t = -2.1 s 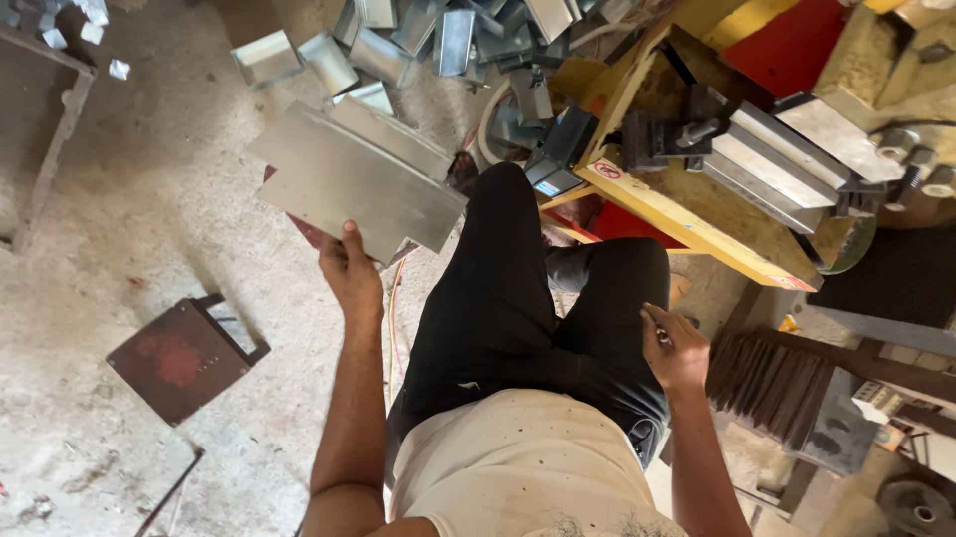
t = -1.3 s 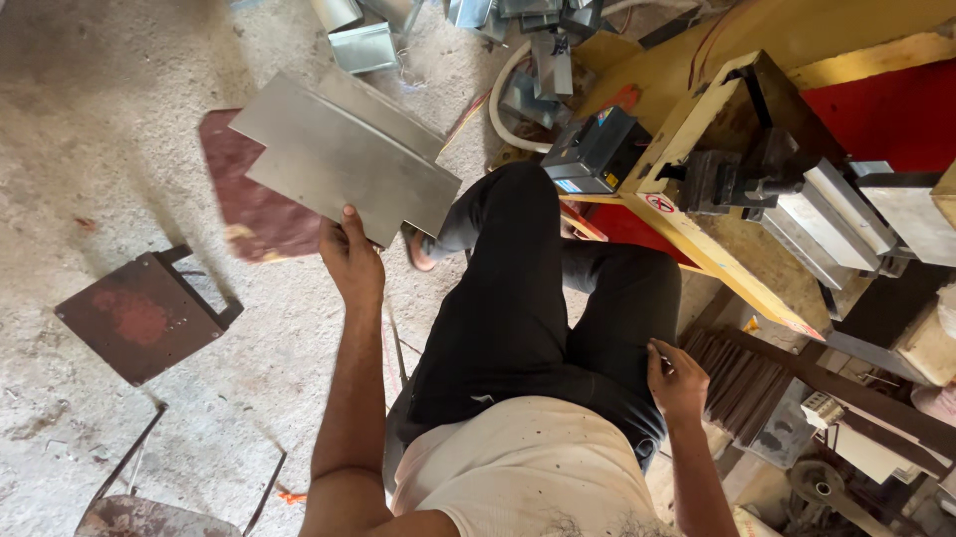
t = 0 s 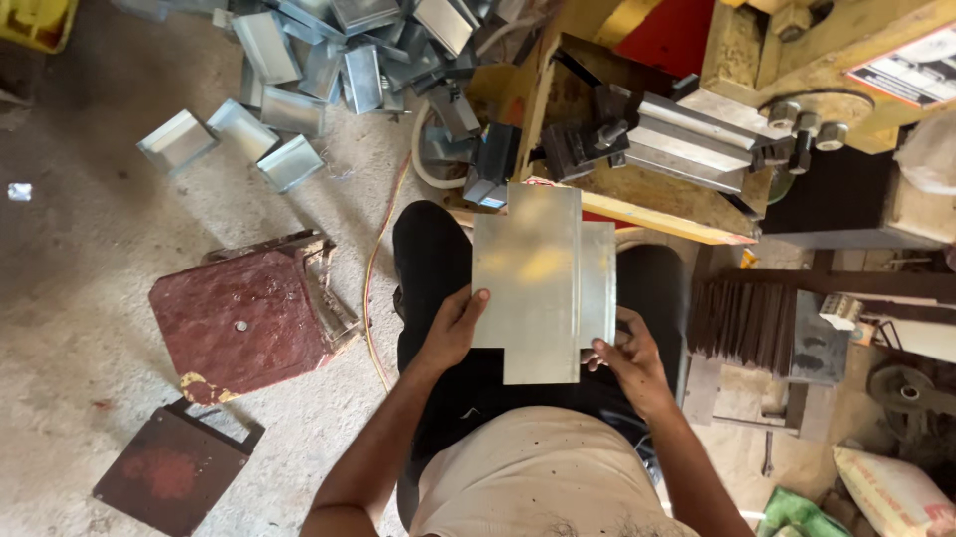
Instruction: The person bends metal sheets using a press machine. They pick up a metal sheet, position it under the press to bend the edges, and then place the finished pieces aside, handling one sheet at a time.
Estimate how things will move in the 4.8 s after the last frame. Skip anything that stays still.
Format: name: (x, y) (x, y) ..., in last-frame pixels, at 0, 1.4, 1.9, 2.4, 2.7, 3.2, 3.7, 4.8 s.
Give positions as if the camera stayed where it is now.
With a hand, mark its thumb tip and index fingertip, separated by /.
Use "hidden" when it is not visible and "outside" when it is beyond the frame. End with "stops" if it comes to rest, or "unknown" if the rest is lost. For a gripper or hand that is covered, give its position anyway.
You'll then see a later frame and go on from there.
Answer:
notched galvanized metal sheet: (541, 283) (559, 282) (634, 211) (630, 195) (636, 196) (633, 174) (674, 196) (633, 187)
left hand: (485, 291)/(495, 304) (500, 317)/(505, 310) (568, 224)/(569, 214) (551, 194)/(561, 210) (541, 184)/(560, 193) (569, 210)/(585, 199) (631, 264)/(639, 223) (556, 192)/(552, 189)
right hand: (597, 340)/(603, 313) (615, 341)/(618, 312) (679, 269)/(695, 240) (716, 242)/(685, 233) (749, 245)/(697, 217) (711, 192)/(686, 195) (673, 321)/(651, 308) (718, 249)/(684, 225)

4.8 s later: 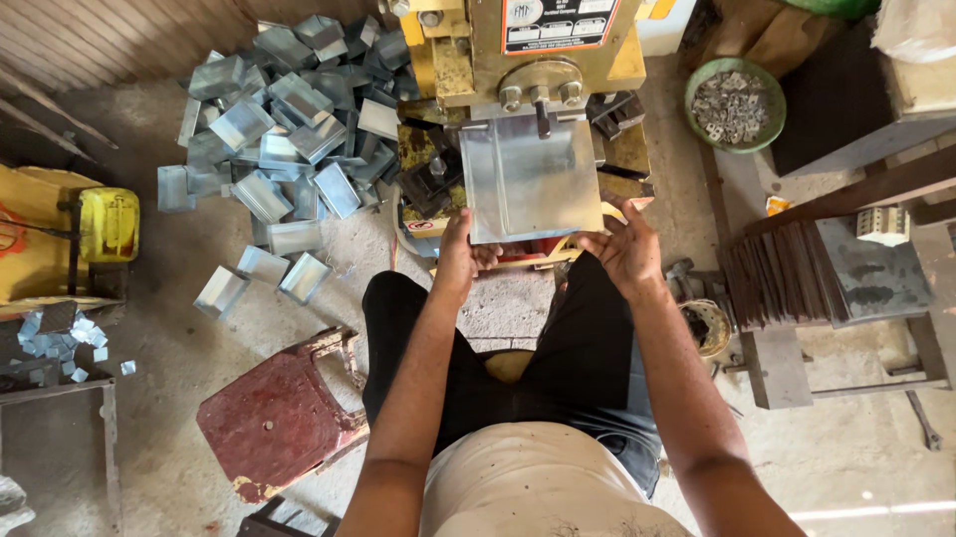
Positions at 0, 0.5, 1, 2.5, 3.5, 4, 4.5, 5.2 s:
notched galvanized metal sheet: (530, 182) (538, 172) (546, 169) (529, 157) (528, 149) (530, 149) (545, 141) (463, 302)
left hand: (461, 214)/(474, 212) (430, 205)/(478, 199) (500, 224)/(506, 215) (538, 191)/(544, 210) (488, 189)/(478, 179) (491, 189)/(453, 182) (501, 195)/(476, 161) (408, 342)/(405, 346)
right hand: (629, 202)/(599, 194) (644, 166)/(601, 177) (579, 218)/(577, 207) (632, 219)/(591, 223) (563, 179)/(588, 142) (565, 181)/(613, 149) (584, 177)/(600, 139) (513, 305)/(500, 289)

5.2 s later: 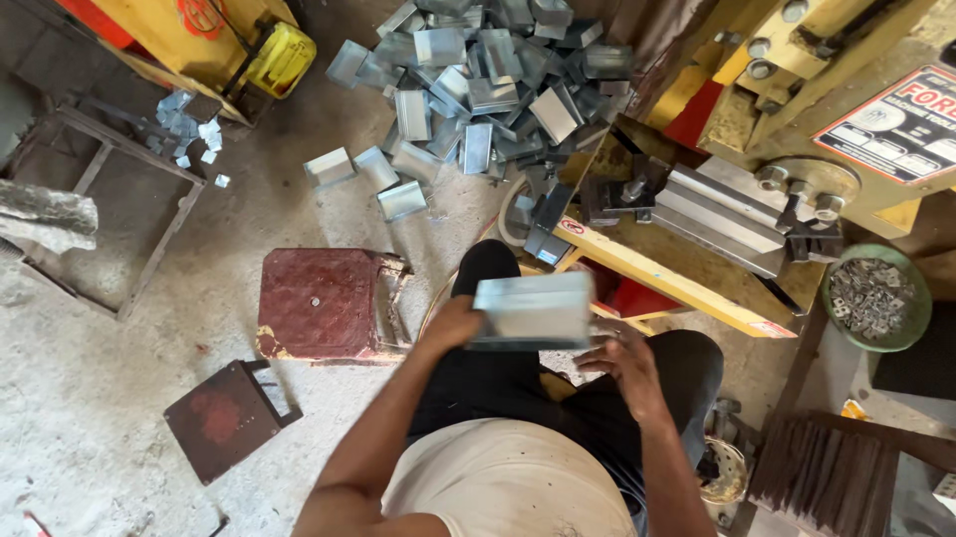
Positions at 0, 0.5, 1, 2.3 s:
notched galvanized metal sheet: (533, 310) (465, 52) (435, 33) (435, 33)
left hand: (481, 314)/(473, 315) (429, 206)/(435, 202) (461, 277)/(459, 277) (491, 182)/(486, 158)
right hand: (609, 343)/(600, 323) (649, 367)/(644, 354) (706, 406)/(716, 409) (751, 419)/(742, 413)

